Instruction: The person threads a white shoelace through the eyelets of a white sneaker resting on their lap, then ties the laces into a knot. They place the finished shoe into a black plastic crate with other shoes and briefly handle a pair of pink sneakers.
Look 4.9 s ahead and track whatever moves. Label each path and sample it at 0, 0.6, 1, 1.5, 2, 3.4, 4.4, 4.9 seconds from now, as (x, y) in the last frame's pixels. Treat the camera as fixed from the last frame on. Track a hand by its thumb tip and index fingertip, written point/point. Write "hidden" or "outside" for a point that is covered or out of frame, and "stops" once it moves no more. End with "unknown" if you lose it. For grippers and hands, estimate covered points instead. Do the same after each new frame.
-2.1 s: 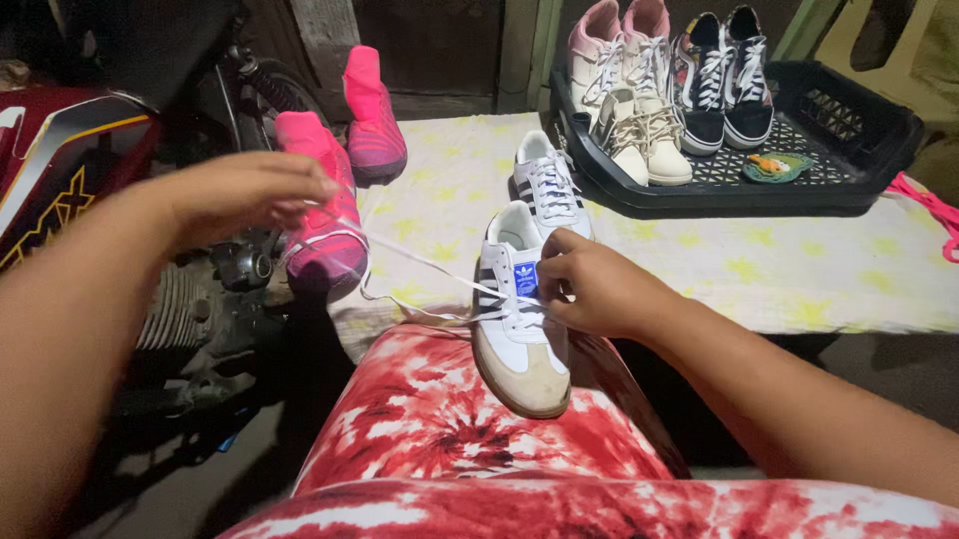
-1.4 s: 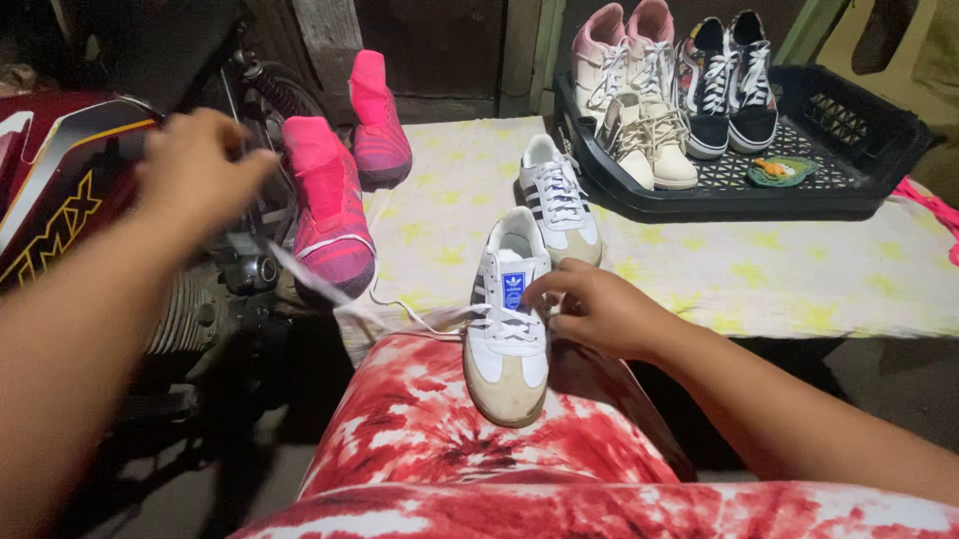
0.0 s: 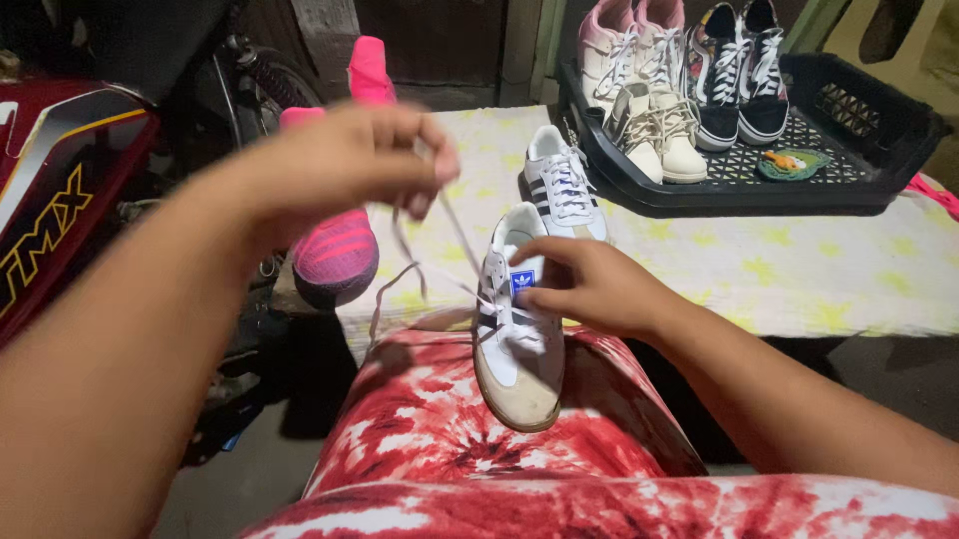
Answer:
white shoelace: (457, 232) (588, 171) (650, 159) (691, 71) (579, 154) (528, 200) (514, 241) (494, 295)
left hand: (450, 181)/(451, 182) (507, 283)/(536, 267) (525, 294)/(528, 301) (609, 118)/(622, 158) (475, 162)/(476, 201) (520, 191)/(516, 225) (441, 259)/(444, 281) (477, 302)/(490, 309)
right hand: (526, 302)/(515, 273) (670, 41)/(658, 44) outside/(842, 6) outside/(850, 2) (728, 126)/(736, 131) (545, 191)/(515, 203) (600, 224)/(600, 214) (560, 249)/(554, 233)

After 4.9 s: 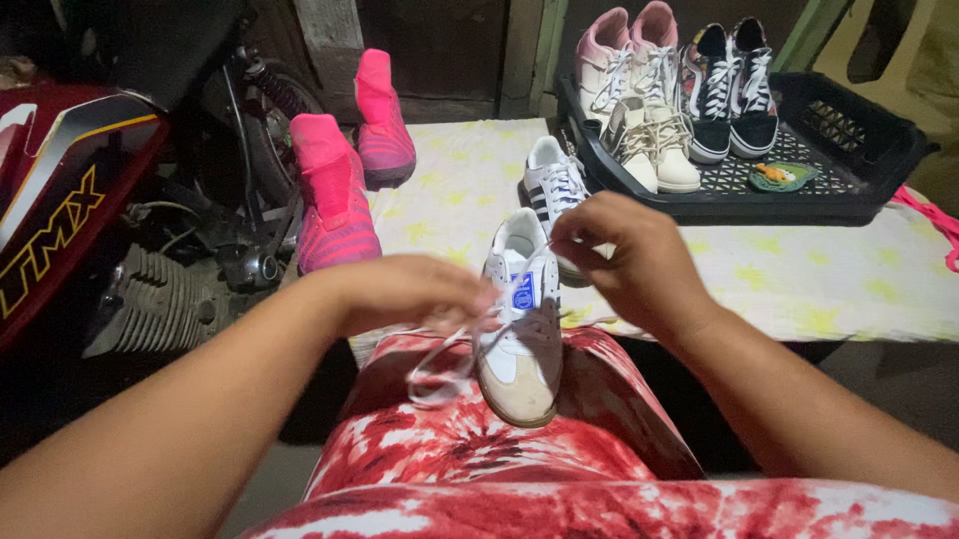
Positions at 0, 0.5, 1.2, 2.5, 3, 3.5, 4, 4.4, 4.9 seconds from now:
white sneaker with black stripes and blue tongue label: (518, 320) (518, 320) (515, 320) (522, 323) (522, 323) (523, 324) (517, 318) (544, 309) (557, 317)
white shoelace: (502, 296) (473, 320) (525, 320) (533, 326) (535, 327) (535, 328) (564, 301) (654, 256) (698, 231)
left hand: (485, 303)/(497, 311) (526, 256)/(525, 263) (515, 300)/(508, 297) (533, 312)/(536, 318) (534, 316)/(536, 325) (538, 315)/(542, 324) (500, 274)/(487, 293) (489, 261)/(494, 259) (583, 359)/(547, 248)
right hand: (567, 252)/(561, 235) (545, 266)/(544, 248) (572, 295)/(565, 288) (556, 319)/(556, 311) (554, 320)/(554, 315) (555, 320)/(553, 316) (659, 287)/(665, 289) (867, 166)/(859, 182) (866, 141)/(855, 151)

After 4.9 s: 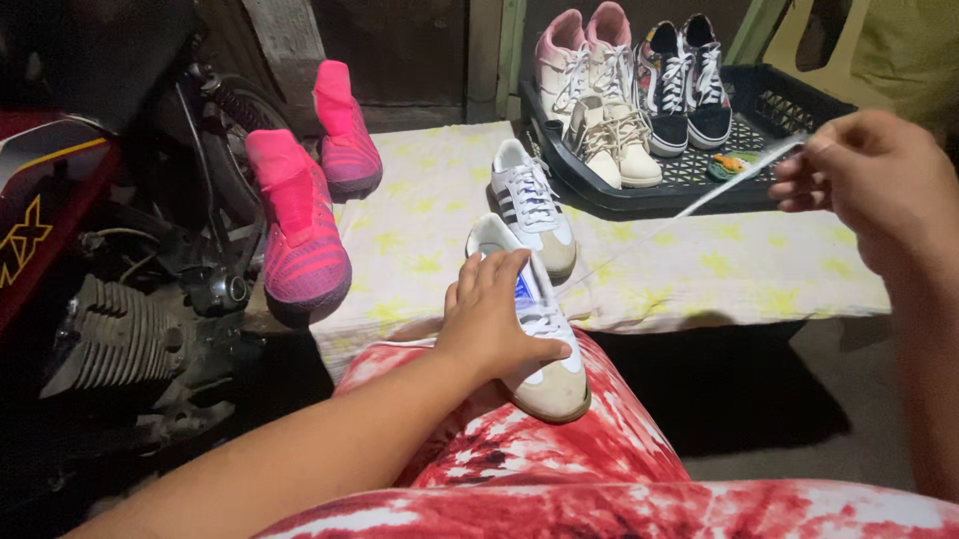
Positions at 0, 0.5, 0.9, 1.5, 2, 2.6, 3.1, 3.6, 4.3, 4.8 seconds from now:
white sneaker with black stripes and blue tongue label: (532, 319) (528, 315) (525, 315) (517, 313) (526, 315) (513, 324) (509, 326) (509, 329) (505, 323) (500, 322)
white shoelace: (667, 225) (708, 215) (693, 206) (674, 209) (543, 310) (498, 315) (489, 311) (488, 311) (458, 295) (376, 286)
left hand: (561, 359)/(519, 249) (544, 354)/(508, 247) (480, 298)/(465, 283) (461, 258)/(463, 262) (479, 281)/(480, 291) (488, 270)/(479, 292) (483, 274)/(478, 295) (484, 303)/(476, 299) (399, 301)/(393, 302) (240, 280)/(236, 283)
right hand: (819, 130)/(809, 140) (687, 169)/(679, 171) (594, 188)/(584, 185) (552, 147)/(535, 137) (548, 258)/(534, 250) (516, 288)/(510, 283) (496, 294)/(495, 289) (496, 300)/(495, 296) (511, 291)/(500, 287) (519, 282)/(503, 285)

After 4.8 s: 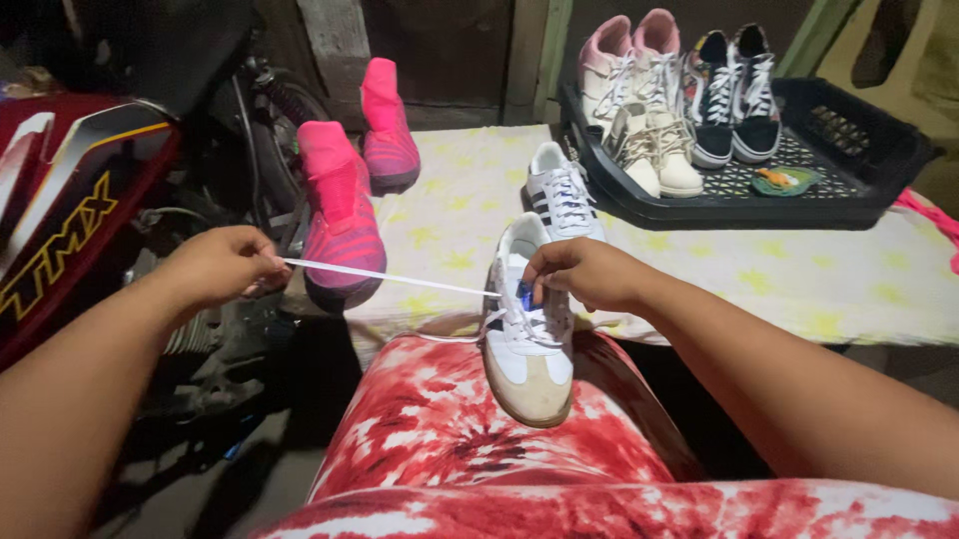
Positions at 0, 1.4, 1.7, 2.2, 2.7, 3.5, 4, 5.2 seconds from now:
white shoelace: (405, 280) (515, 310) (523, 308) (486, 292) (516, 312) (485, 304) (515, 305) (499, 304)
left hand: (277, 266)/(273, 269) (499, 306)/(487, 301) (499, 304)/(490, 296) (450, 267)/(442, 265) (503, 296)/(501, 304) (435, 302)/(427, 291) (505, 274)/(483, 270) (488, 309)/(485, 287)
right hand: (549, 283)/(532, 286) (548, 295)/(554, 284) (549, 300)/(554, 289) (543, 301)/(539, 292) (554, 329)/(560, 311) (544, 304)/(532, 286) (545, 320)/(551, 305) (517, 304)/(523, 293)

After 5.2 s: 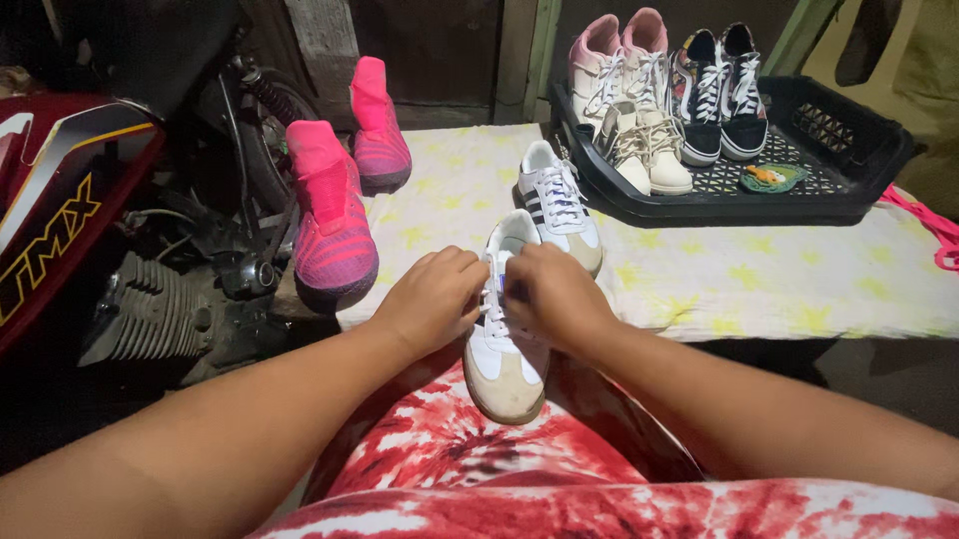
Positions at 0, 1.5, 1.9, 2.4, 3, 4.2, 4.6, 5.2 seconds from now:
white sneaker with black stripes and blue tongue label: (505, 320) (505, 311) (503, 316) (503, 314) (503, 317) (507, 316) (526, 312) (537, 307)
white shoelace: (493, 304) (487, 285) (488, 305) (502, 298) (489, 299) (497, 298) (506, 299) (515, 288)
left hand: (482, 309)/(479, 287) (449, 278)/(446, 269) (466, 298)/(461, 288) (482, 285)/(481, 276) (467, 291)/(460, 286) (479, 280)/(474, 284) (484, 287)/(476, 286) (496, 270)/(491, 269)
right hand: (511, 304)/(516, 293) (537, 292)/(521, 277) (517, 305)/(521, 290) (536, 297)/(532, 290) (513, 299)/(510, 283) (520, 300)/(514, 286) (537, 287)/(524, 275) (565, 278)/(555, 264)

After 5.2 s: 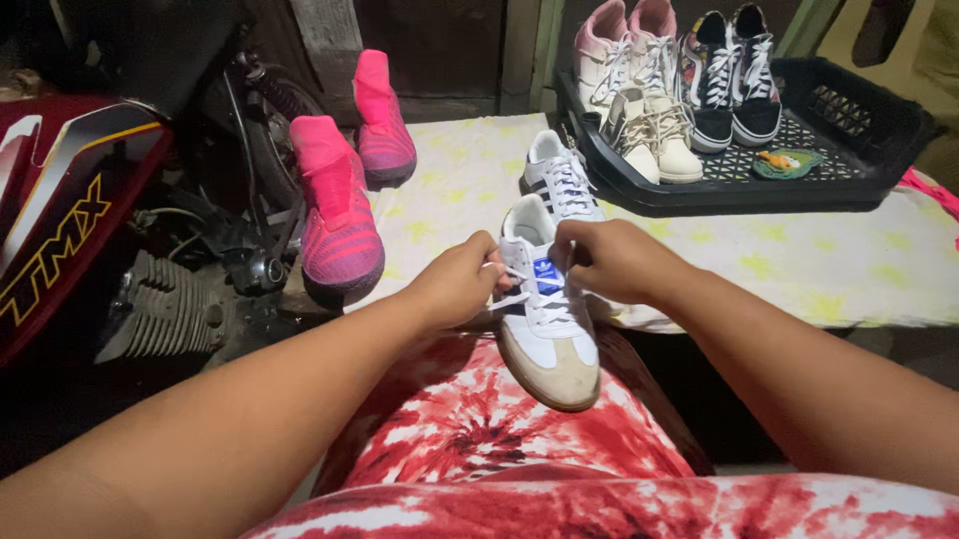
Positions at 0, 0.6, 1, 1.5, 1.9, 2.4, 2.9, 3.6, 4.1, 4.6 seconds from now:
white shoelace: (520, 284) (438, 252) (383, 255) (584, 209) (633, 184) (586, 178) (584, 198) (560, 173) (507, 293) (528, 282)
left hand: (500, 266)/(495, 265) (359, 205)/(360, 213) (322, 199)/(314, 192) (520, 291)/(547, 268) (571, 248)/(568, 254) (502, 209)/(516, 236) (496, 233)/(514, 266) (485, 190)/(495, 207) (454, 281)/(460, 292) (556, 217)/(557, 222)
right hand: (570, 273)/(560, 259) (556, 269)/(552, 256) (507, 335)/(503, 339) (654, 72)/(643, 50) outside (761, 107)/(761, 87) (741, 108)/(729, 103) (690, 144)/(681, 139) (614, 199)/(610, 184) (581, 223)/(580, 205)

